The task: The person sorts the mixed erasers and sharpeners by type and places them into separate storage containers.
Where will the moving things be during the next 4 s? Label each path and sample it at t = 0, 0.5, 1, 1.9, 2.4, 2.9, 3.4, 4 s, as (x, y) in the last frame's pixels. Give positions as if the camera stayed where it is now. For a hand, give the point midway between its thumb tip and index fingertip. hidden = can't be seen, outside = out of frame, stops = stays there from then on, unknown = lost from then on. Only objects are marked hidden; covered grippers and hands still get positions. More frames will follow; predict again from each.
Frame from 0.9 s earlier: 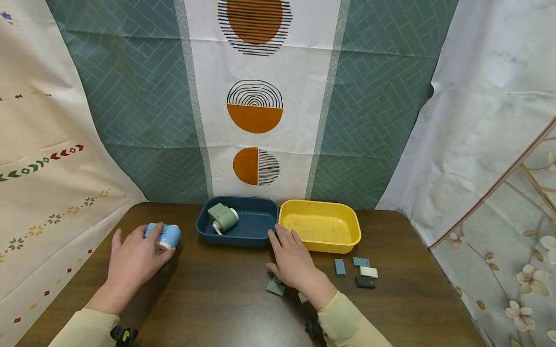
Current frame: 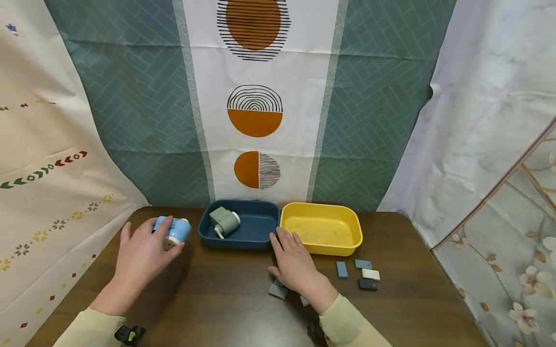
light blue pencil sharpener: (175, 229) (185, 223) (197, 217) (223, 205) (234, 202) (241, 202) (250, 204) (256, 208)
left hand: (172, 232) (182, 226) (195, 221) (220, 208) (231, 206) (239, 204) (248, 207) (254, 211)

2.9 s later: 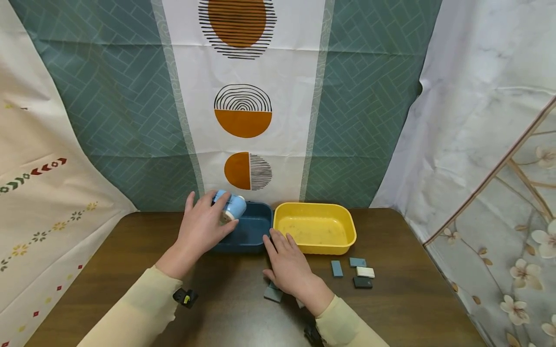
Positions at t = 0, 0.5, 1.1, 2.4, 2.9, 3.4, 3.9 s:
light blue pencil sharpener: (232, 205) (241, 207) (248, 211) (254, 219) stops
left hand: (229, 208) (239, 210) (246, 214) (253, 221) stops

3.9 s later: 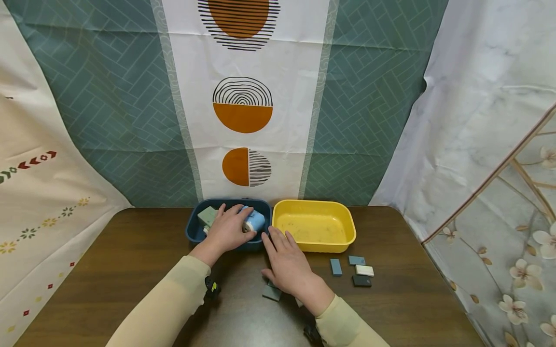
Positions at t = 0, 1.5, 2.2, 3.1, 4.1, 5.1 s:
light blue pencil sharpener: (253, 220) (252, 223) (251, 225) (224, 219) stops
left hand: (250, 221) (250, 222) (248, 221) (244, 225) (241, 229) (253, 228)

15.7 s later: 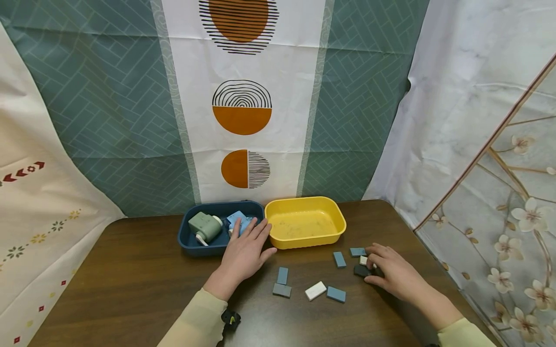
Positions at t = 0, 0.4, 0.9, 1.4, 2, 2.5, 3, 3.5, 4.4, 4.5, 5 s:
black eraser: (361, 271) (361, 271) (361, 271) (359, 263) (352, 254) (343, 248) (338, 243) (329, 237) (318, 227) (317, 226) (310, 221)
right hand: (366, 277) (367, 278) (367, 277) (362, 269) (355, 260) (347, 255) (341, 249) (334, 241) (323, 232) (321, 231) (314, 225)

